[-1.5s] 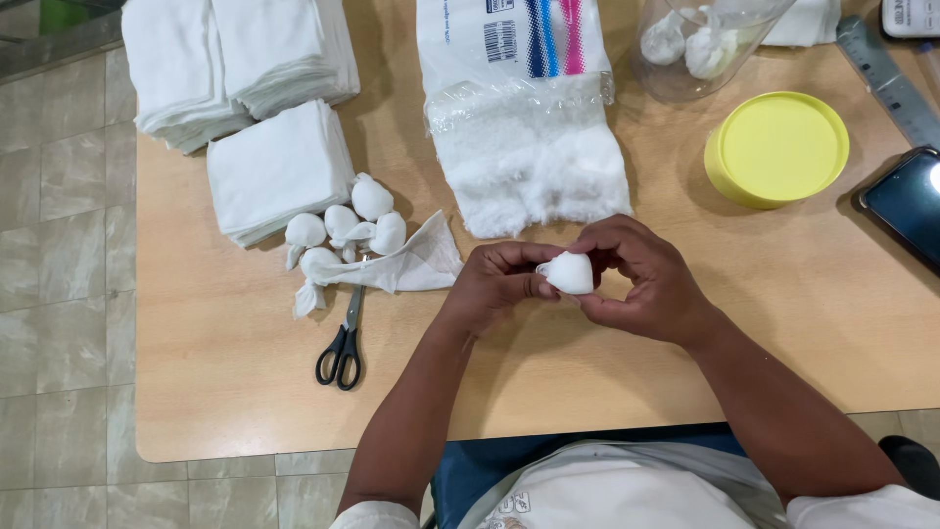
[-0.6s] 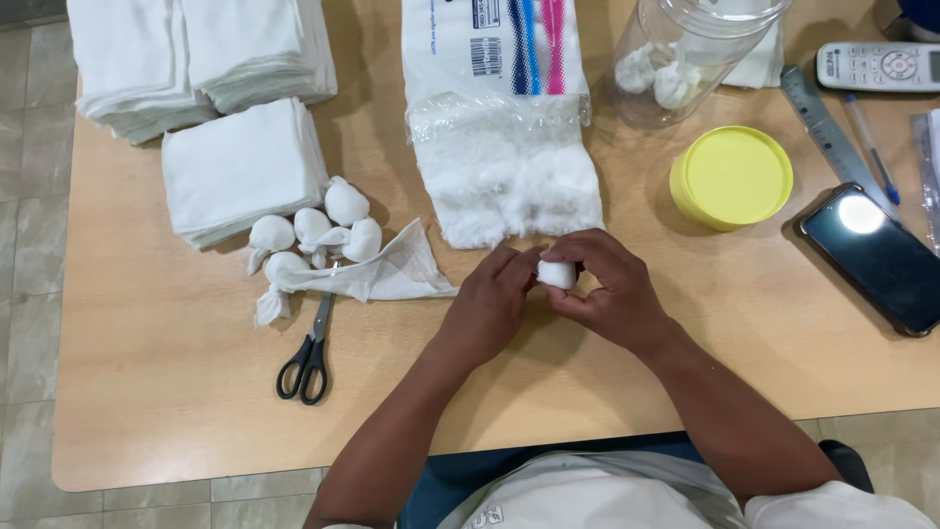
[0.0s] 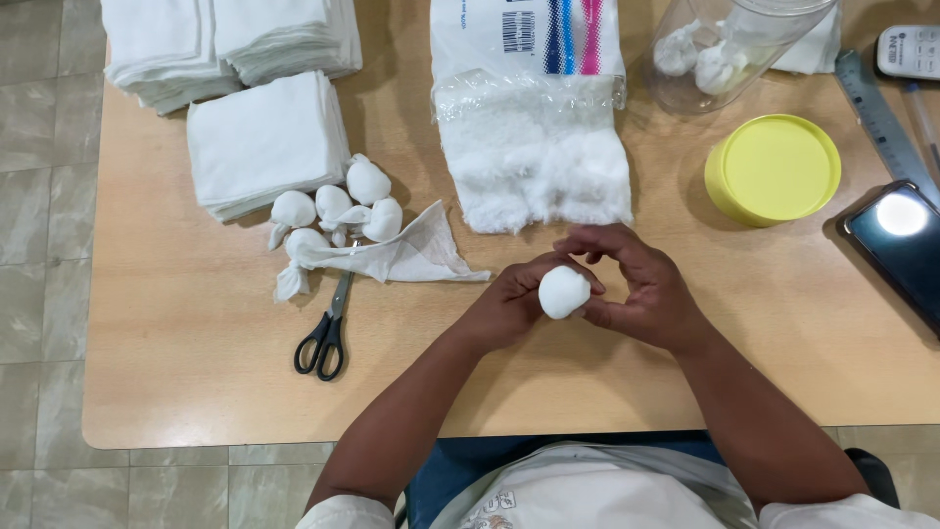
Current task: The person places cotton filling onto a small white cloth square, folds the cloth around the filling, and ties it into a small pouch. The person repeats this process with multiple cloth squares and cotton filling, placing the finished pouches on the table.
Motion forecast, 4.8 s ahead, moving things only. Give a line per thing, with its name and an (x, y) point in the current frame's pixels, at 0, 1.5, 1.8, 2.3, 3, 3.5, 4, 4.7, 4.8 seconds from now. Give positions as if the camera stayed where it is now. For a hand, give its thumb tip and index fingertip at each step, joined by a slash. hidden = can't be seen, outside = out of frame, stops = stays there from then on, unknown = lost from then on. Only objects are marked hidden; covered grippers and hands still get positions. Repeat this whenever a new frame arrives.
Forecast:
tied white cloth pouch: (562, 291) (559, 254) (560, 261) (563, 266) (556, 252) (567, 259) (571, 246) (610, 204) (672, 127)
left hand: (578, 288)/(599, 285) (573, 288)/(554, 218) (574, 287)/(565, 248) (576, 289)/(567, 249) (569, 284)/(565, 234) (570, 281)/(565, 229) (557, 258)/(559, 226) (530, 236)/(538, 219) (528, 235)/(539, 224)
right hand: (569, 308)/(575, 229) (575, 266)/(577, 238) (600, 264)/(622, 249) (605, 257)/(612, 233) (575, 263)/(578, 230) (585, 257)/(586, 239) (598, 242)/(596, 238) (649, 195)/(648, 189) (716, 127)/(726, 115)

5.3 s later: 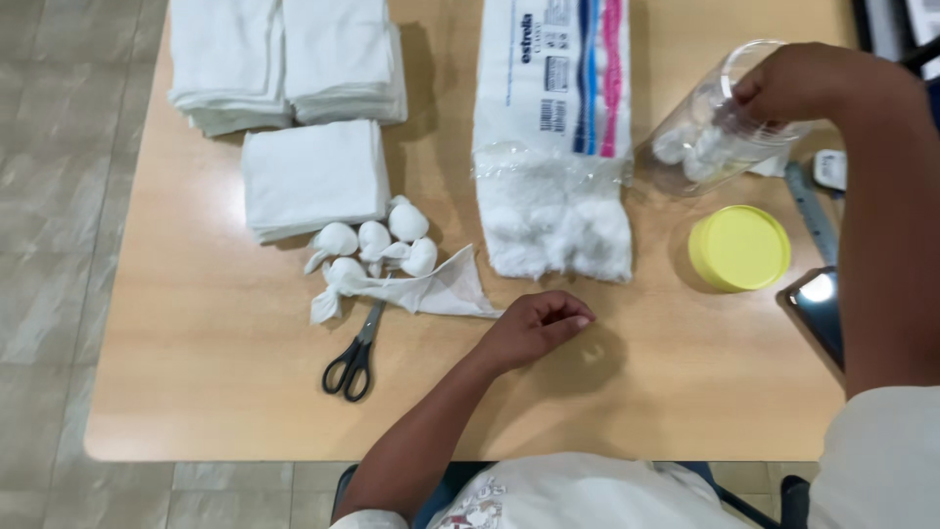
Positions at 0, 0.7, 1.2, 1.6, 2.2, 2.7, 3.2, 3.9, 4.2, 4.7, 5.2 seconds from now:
white gauze cloth square: (444, 288) (395, 296) (451, 341) (555, 375) (566, 373) (576, 361) (559, 368) (571, 367) stops
left hand: (586, 321)/(589, 323) (467, 292)/(471, 282) (462, 345)/(445, 314) (495, 385)/(494, 378) (503, 359)/(471, 331) (513, 362)/(513, 360) (497, 316)/(490, 317) (565, 294)/(550, 282) (580, 281)/(578, 263) (575, 291)/(571, 274) (620, 194)/(634, 195)
right hand: (745, 119)/(735, 118) (524, 266)/(513, 260) (471, 345)/(471, 341) (612, 328)/(610, 317) (603, 329)/(608, 326) (554, 404)/(547, 384) (560, 414)/(541, 392) (619, 224)/(618, 215) (596, 257)/(612, 221) (631, 239)/(627, 229) (599, 241)/(585, 222)

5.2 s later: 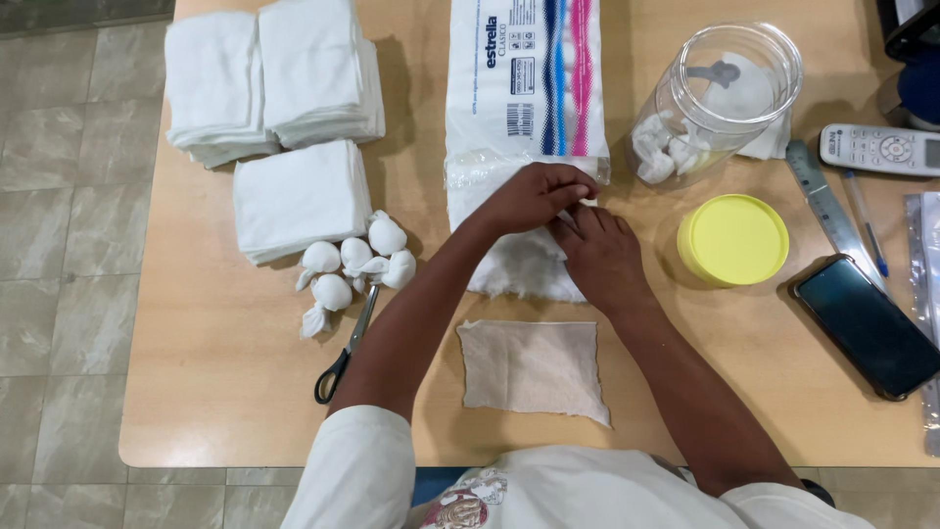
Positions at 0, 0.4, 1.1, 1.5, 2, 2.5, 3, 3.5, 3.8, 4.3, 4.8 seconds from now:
white gauze cloth square: (532, 369) (532, 369) (532, 369) (532, 369) (532, 369) (532, 369) (532, 369) (532, 369) (532, 369) (514, 354) (508, 383)
wad of cotton filling: (529, 262) (544, 252) (571, 327) (530, 378) (527, 378) (526, 370) (530, 381) (539, 384) (539, 383) (558, 346) (545, 354)
left hand: (583, 191)/(599, 190) (576, 193)/(590, 194) (548, 322)/(538, 326) (510, 381)/(505, 368) (498, 374)/(479, 339) (512, 386)/(501, 361) (525, 389)/(513, 363) (516, 382)/(511, 362) (517, 374)/(517, 356) (541, 394)/(535, 355) (533, 405)/(513, 351)
right hand: (574, 238)/(557, 220) (582, 255)/(566, 253) (582, 314)/(589, 292) (532, 404)/(544, 383) (535, 415)/(539, 380) (543, 387)/(542, 379) (547, 380)/(540, 371) (545, 422)/(531, 350) (534, 403)/(523, 359) (569, 353)/(565, 340) (553, 356)/(551, 346)

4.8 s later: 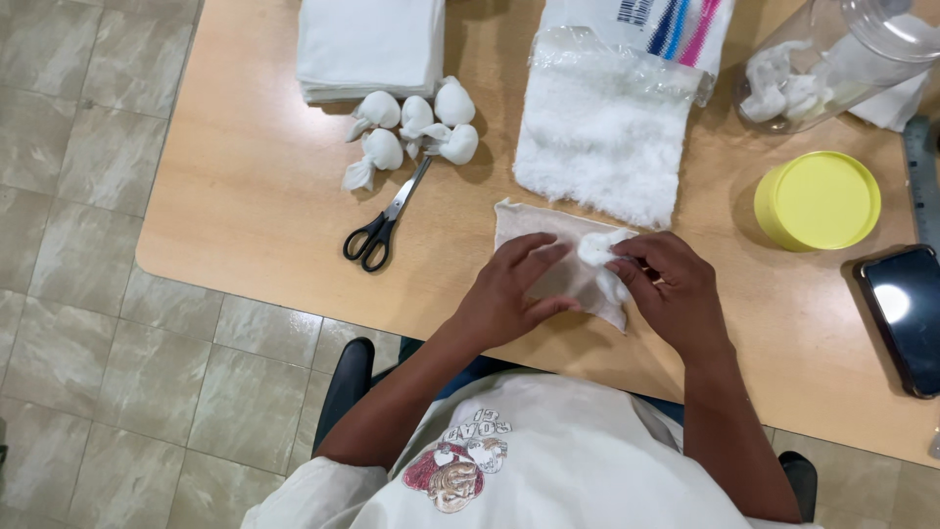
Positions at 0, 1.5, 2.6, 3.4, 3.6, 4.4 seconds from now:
white gauze cloth square: (570, 264) (557, 240) (542, 254) (580, 253) (581, 245) (568, 255)
wad of cotton filling: (604, 256) (573, 268) (555, 258) hidden hidden hidden
left hand: (574, 304)/(569, 246) (557, 286)/(557, 262) (513, 251)/(502, 248) (544, 289)/(562, 277) (559, 283)/(585, 271) (534, 264)/(533, 232)
right hand: (612, 260)/(613, 248) (570, 289)/(602, 236) (565, 266)/(559, 256) (583, 274)/(577, 261) (572, 275)/(575, 266) (575, 269)/(571, 261)

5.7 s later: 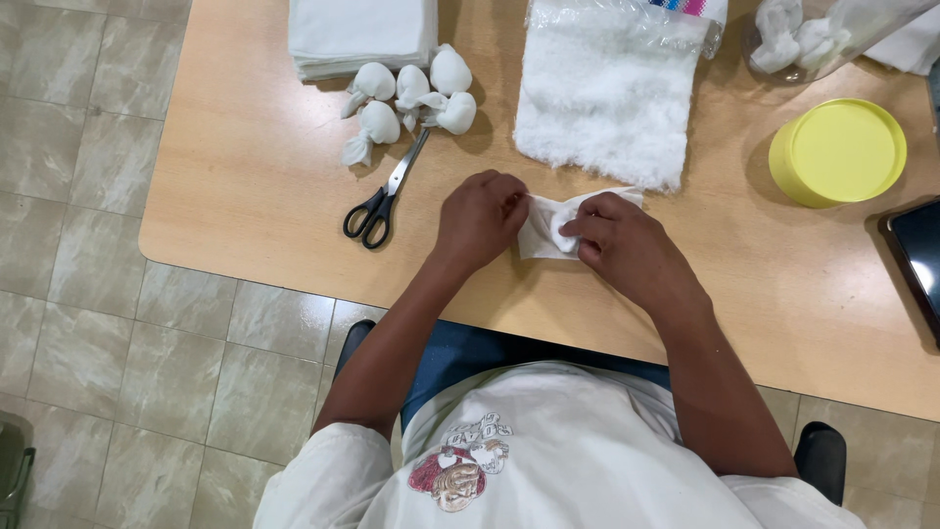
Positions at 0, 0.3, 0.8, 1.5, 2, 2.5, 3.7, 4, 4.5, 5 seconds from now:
white gauze cloth square: (558, 225) (550, 231) (548, 221) (594, 242) (573, 262) (553, 251) (547, 242) (586, 245) (585, 268) (587, 272)
left hand: (527, 202)/(522, 196) (485, 206)/(480, 200) (546, 275)/(544, 267) (571, 246)/(577, 247) (555, 231)/(551, 234) (550, 231)/(535, 234) (555, 229)/(541, 234) (564, 243)/(560, 252) (579, 265)/(567, 261) (575, 261)/(565, 258)
right hand: (587, 246)/(571, 235) (588, 245)/(571, 236) (580, 247)/(565, 236) (598, 201)/(602, 196) (594, 264)/(584, 251) (556, 295)/(554, 291) (557, 272)/(555, 265) (551, 283)/(561, 284) (582, 250)/(592, 249) (586, 237)/(593, 240)

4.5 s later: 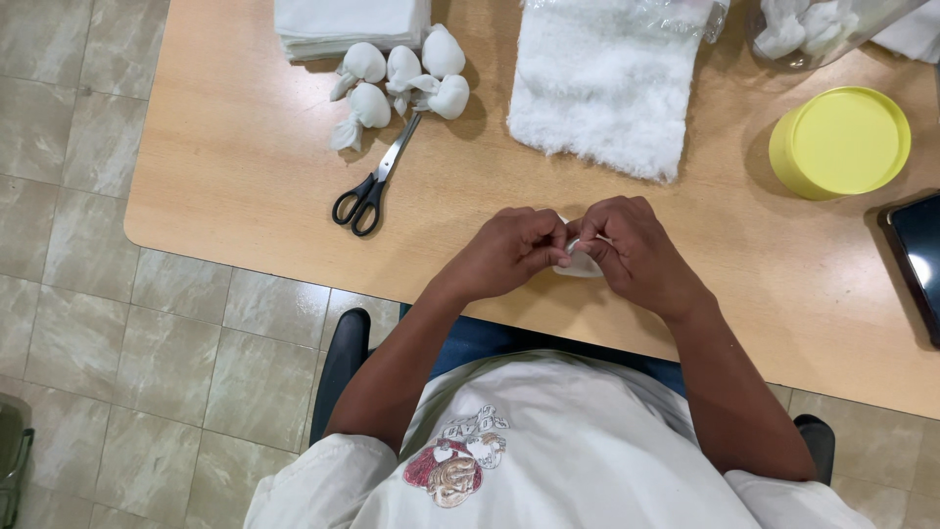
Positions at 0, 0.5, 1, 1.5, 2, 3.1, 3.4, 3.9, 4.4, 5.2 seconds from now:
white gauze cloth square: (577, 259) (580, 263) (573, 251) (572, 251) (569, 246) (556, 258) (561, 241) (573, 256) (566, 270) (563, 258)
left hand: (572, 257)/(560, 252) (568, 251)/(558, 248) (561, 245)/(572, 242) (562, 252)/(562, 257) (555, 248)/(563, 247) (538, 229)/(538, 230) (558, 249)/(555, 255) (568, 265)/(565, 266) (561, 269)/(579, 255) (551, 255)/(554, 259)
right hand: (575, 241)/(585, 240) (580, 228)/(587, 230) (578, 254)/(602, 249) (577, 252)/(590, 253) (580, 254)/(588, 258) (569, 277)/(580, 284) (562, 272)/(562, 276) (579, 262)/(578, 267) (583, 250)/(579, 249) (584, 253)/(590, 247)

